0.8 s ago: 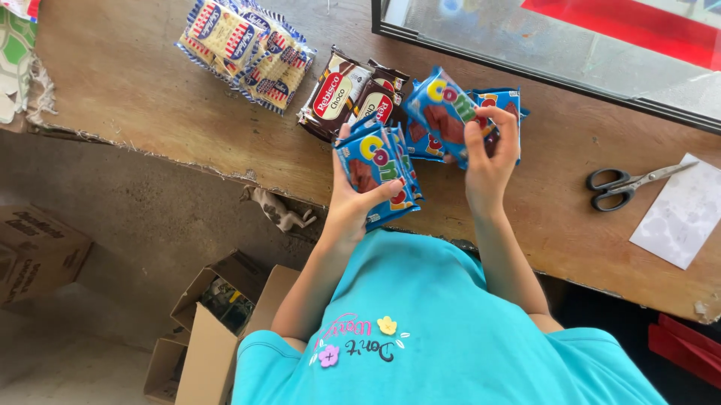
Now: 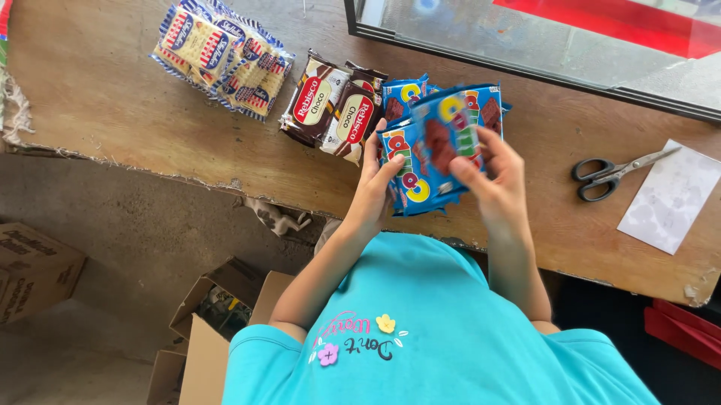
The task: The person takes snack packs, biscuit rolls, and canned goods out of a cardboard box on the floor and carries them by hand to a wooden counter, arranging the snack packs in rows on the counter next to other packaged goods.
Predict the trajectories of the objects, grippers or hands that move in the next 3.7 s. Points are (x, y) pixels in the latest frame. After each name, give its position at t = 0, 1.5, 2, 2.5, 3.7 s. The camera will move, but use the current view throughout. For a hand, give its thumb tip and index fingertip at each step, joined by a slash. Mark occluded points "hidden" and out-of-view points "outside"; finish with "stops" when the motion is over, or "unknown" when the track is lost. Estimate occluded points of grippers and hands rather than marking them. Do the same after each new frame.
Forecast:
stack of blue Combi snack packs: (412, 174) (473, 113) (472, 111) (476, 118) (468, 129)
blue Combi snack pack: (448, 137) (408, 142) (405, 114) (413, 108) (425, 101)
left hand: (400, 157)/(383, 121) (415, 175)/(388, 110) (398, 130)/(369, 71) (397, 107)/(391, 95) (461, 168)/(451, 105)
right hand: (447, 169)/(454, 132) (418, 153)/(425, 134) (492, 101)/(492, 90) (507, 107)/(505, 96) (474, 136)/(510, 107)

